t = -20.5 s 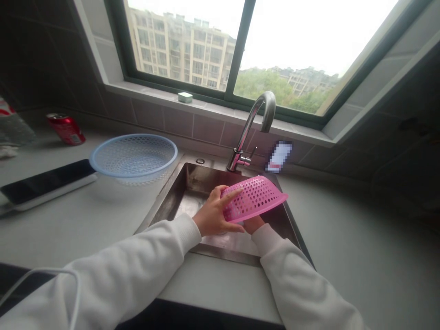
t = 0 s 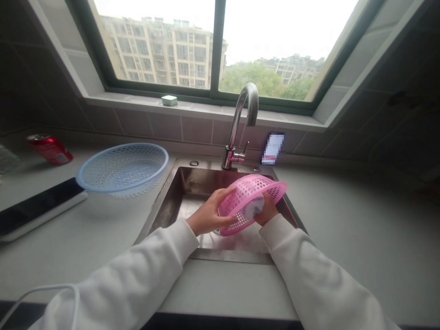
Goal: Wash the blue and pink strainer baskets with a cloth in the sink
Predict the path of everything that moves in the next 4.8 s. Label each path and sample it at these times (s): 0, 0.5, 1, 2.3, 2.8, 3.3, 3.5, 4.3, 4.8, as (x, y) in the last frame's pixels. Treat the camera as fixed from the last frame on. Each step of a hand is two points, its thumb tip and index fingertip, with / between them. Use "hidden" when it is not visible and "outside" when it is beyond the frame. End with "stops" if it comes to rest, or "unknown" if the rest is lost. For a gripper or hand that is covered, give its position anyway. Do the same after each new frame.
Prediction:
white-grey cleaning cloth: (254, 207) (249, 211) (244, 215) hidden (248, 213) (253, 209) (247, 216) hidden hidden

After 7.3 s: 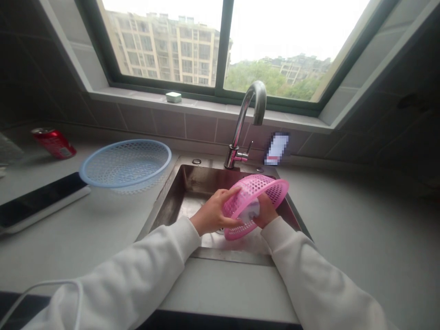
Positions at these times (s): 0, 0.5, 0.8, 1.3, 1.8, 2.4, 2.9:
white-grey cleaning cloth: (250, 211) (245, 212) (244, 197) (248, 194) (241, 198) (243, 187) (235, 201)
left hand: (243, 226)/(241, 187) (242, 221)/(236, 183) (241, 206)/(233, 178) (235, 198)/(233, 177) (231, 194)/(228, 174) (238, 201)/(236, 180) (235, 199)/(234, 178)
right hand: (240, 199)/(238, 190) (239, 195)/(236, 192) (242, 189)/(240, 185) (255, 196)/(249, 193) (245, 201)/(239, 198) (242, 189)/(238, 184) (234, 197)/(226, 192)

